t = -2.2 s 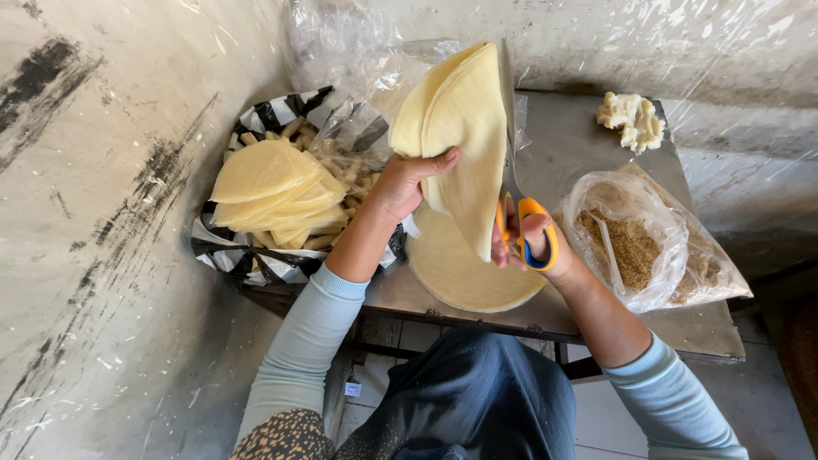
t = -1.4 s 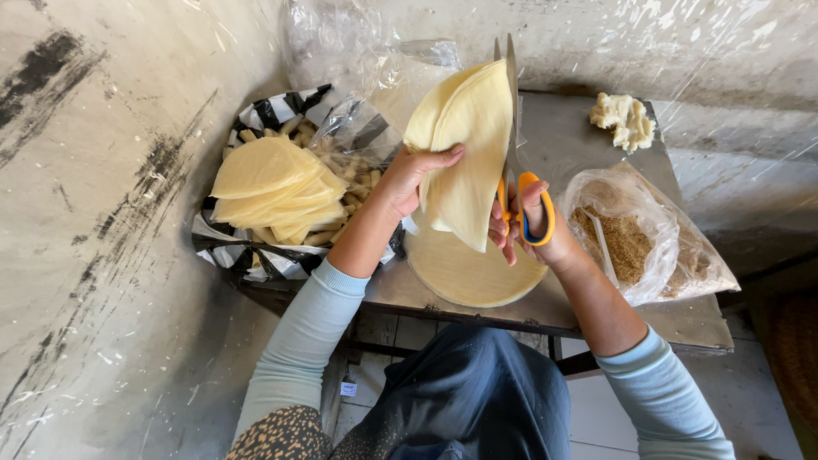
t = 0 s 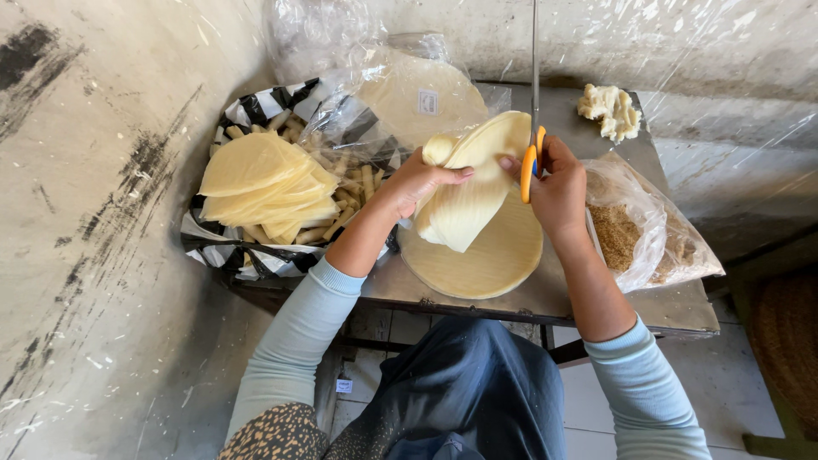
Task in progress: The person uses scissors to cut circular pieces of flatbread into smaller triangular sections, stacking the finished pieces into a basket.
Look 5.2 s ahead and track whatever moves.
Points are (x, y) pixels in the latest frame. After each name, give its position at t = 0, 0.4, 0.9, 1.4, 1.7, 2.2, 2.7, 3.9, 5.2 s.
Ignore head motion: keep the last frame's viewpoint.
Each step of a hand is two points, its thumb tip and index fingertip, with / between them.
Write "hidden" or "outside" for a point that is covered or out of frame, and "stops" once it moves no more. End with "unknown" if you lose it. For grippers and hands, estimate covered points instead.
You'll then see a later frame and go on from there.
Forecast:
orange-handled scissors: (534, 128) (561, 121) (515, 146) (535, 133) (596, 127) (490, 193) (472, 206) (515, 162) (489, 202)
folded stack of flatbread sheets: (473, 176) (476, 174) (470, 199) (482, 179) (508, 183) (474, 170) (467, 170) (452, 144) (410, 138)
left hand: (472, 176)/(473, 157) (473, 177)/(473, 160) (477, 192)/(479, 182) (488, 195)/(479, 150) (490, 181)/(492, 178) (456, 156)/(461, 144) (459, 151)/(479, 148) (452, 139)/(455, 135) (399, 132)/(407, 126)
right hand: (502, 160)/(521, 156) (517, 161)/(534, 148) (502, 176)/(514, 167) (505, 174)/(517, 166) (541, 155)/(559, 143) (501, 202)/(502, 185) (491, 212)/(491, 187) (492, 192)/(498, 180) (543, 224)/(492, 252)

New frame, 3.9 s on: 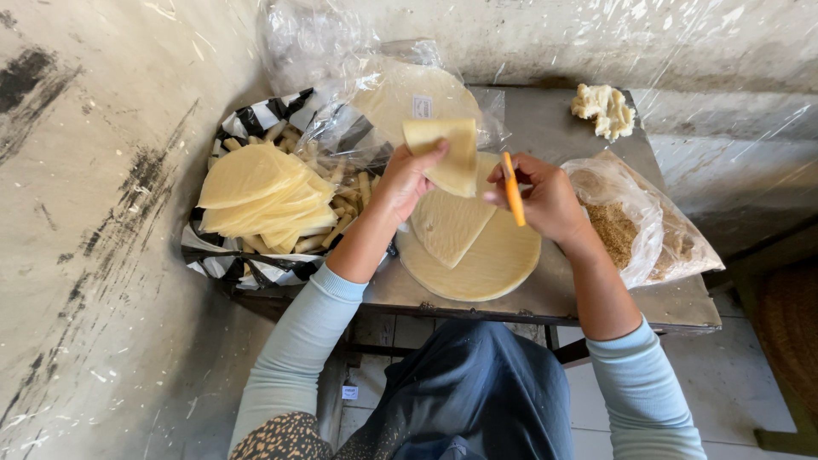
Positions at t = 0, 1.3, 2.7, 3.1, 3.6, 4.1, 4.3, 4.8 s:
orange-handled scissors: (507, 166) (482, 207) (475, 213) (477, 209) (473, 205) (486, 186) (487, 185) (505, 177)
folded stack of flatbread sheets: (446, 151) (403, 146) (420, 162) (416, 162) (436, 171) (443, 154) stops
left hand: (445, 145)/(449, 141) (392, 141)/(400, 134) (416, 163)/(423, 164) (412, 158)/(419, 158) (439, 168)/(445, 163) (446, 156)/(431, 107) (446, 155)/(433, 112) (446, 159)/(447, 131)
right hand: (486, 197)/(491, 185) (535, 227)/(488, 256) (500, 258)/(482, 252) (486, 237)/(483, 238) (500, 231)/(478, 243) (505, 214)/(491, 232) (505, 217)/(496, 232) (510, 212)/(498, 218)

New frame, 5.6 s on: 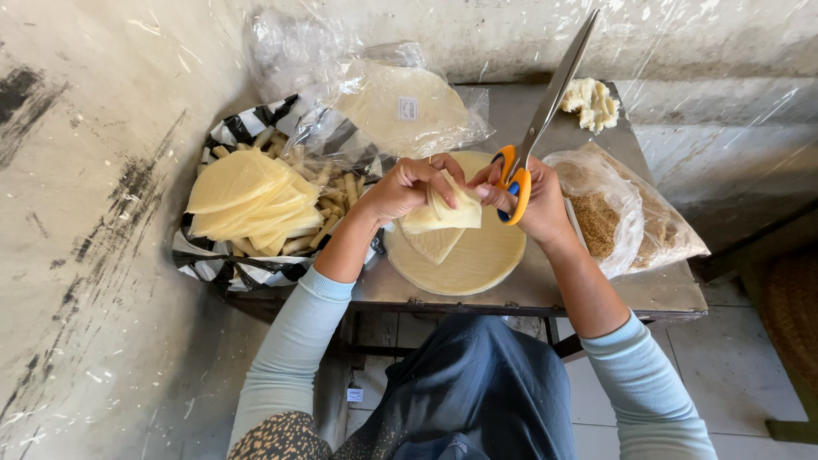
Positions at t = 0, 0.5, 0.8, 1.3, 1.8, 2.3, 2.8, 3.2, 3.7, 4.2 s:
orange-handled scissors: (527, 146) (514, 154) (531, 143) (543, 133) (541, 138) (534, 158) (540, 149) (543, 142) stops
left hand: (443, 204)/(450, 201) (446, 203)/(440, 205) (447, 204)/(465, 181) (449, 209)/(449, 207) (445, 204)/(438, 201) (438, 194)/(435, 192) (444, 195)/(433, 194) (440, 197)/(434, 194) (450, 198)/(465, 173) (456, 196)/(468, 185)
right hand: (478, 194)/(495, 185) (474, 199)/(490, 182) (483, 188)/(501, 179) (493, 184)/(504, 173) (489, 188)/(500, 176) (468, 212)/(493, 177) (477, 203)/(494, 177) (482, 202)/(496, 174) (484, 206)/(496, 180) (488, 199)/(501, 173)

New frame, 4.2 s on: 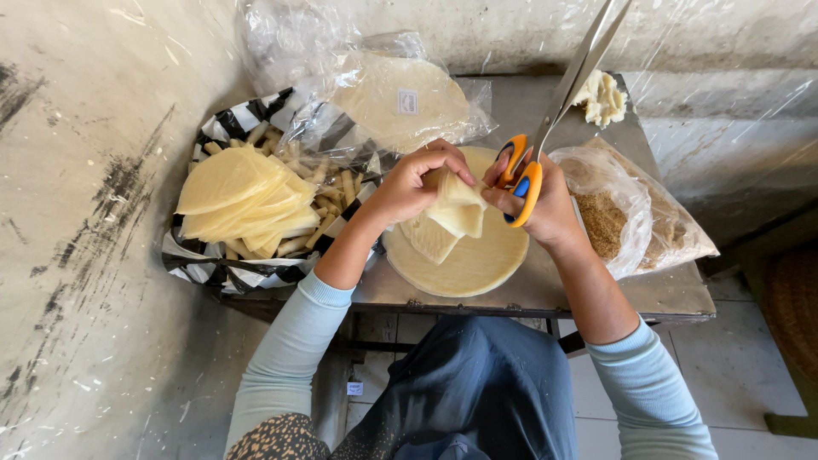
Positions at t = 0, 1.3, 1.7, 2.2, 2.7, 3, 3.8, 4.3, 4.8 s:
orange-handled scissors: (541, 138) (481, 170) (473, 180) (565, 128) (537, 133) (536, 132) (541, 133) (533, 135) (436, 224)
folded stack of flatbread sheets: (456, 204) (449, 230) (449, 230) (456, 212) (206, 144) (226, 167) (228, 175) stops
half-circle stack of flatbread sheets: (431, 235) (431, 235) (431, 235) (431, 235) (431, 235) (431, 235) (431, 235) (453, 203) (446, 190)
left hand: (455, 194)/(468, 183) (449, 202)/(452, 216) (456, 184)/(460, 210) (450, 206)/(455, 194) (191, 147)/(138, 92) (205, 174)/(157, 114) (427, 268)/(431, 256) (429, 256)/(428, 252) (427, 238)/(426, 227)
right hand: (488, 197)/(501, 170) (462, 230)/(463, 201) (454, 235)/(455, 210) (515, 153)/(530, 148) (497, 160)/(520, 155) (497, 161)/(519, 157) (501, 156)/(523, 155) (492, 163)/(516, 159) (446, 247)/(444, 219)

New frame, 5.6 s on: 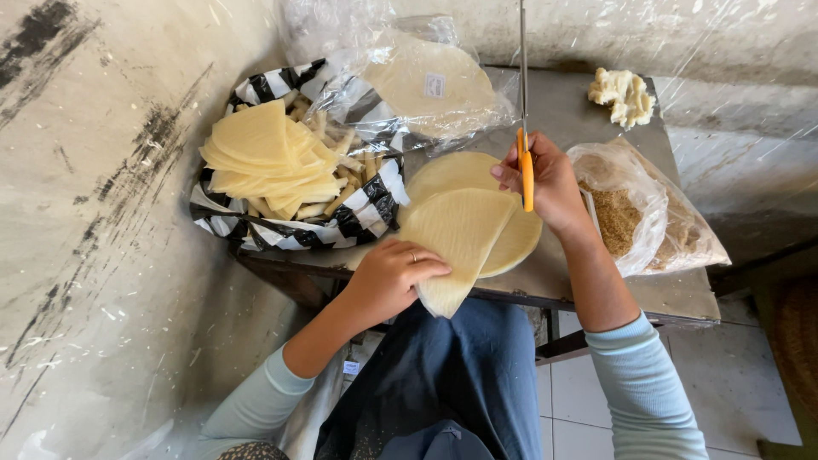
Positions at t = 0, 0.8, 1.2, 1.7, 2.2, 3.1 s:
orange-handled scissors: (524, 130) (512, 139) (495, 153) (485, 165) (490, 174) (473, 290)
half-circle stack of flatbread sheets: (458, 240) (468, 220) (479, 219) (462, 222) (444, 248) (424, 260)
left hand: (427, 279)/(443, 270) (443, 217)/(432, 207) (448, 223)/(440, 208) (448, 225)/(437, 213) (443, 279)/(438, 271) (434, 280)/(431, 264)
right hand: (495, 171)/(514, 159) (488, 176)/(506, 161) (492, 184)/(512, 161) (500, 192)/(517, 177) (505, 197)/(513, 174) (449, 311)/(478, 296)

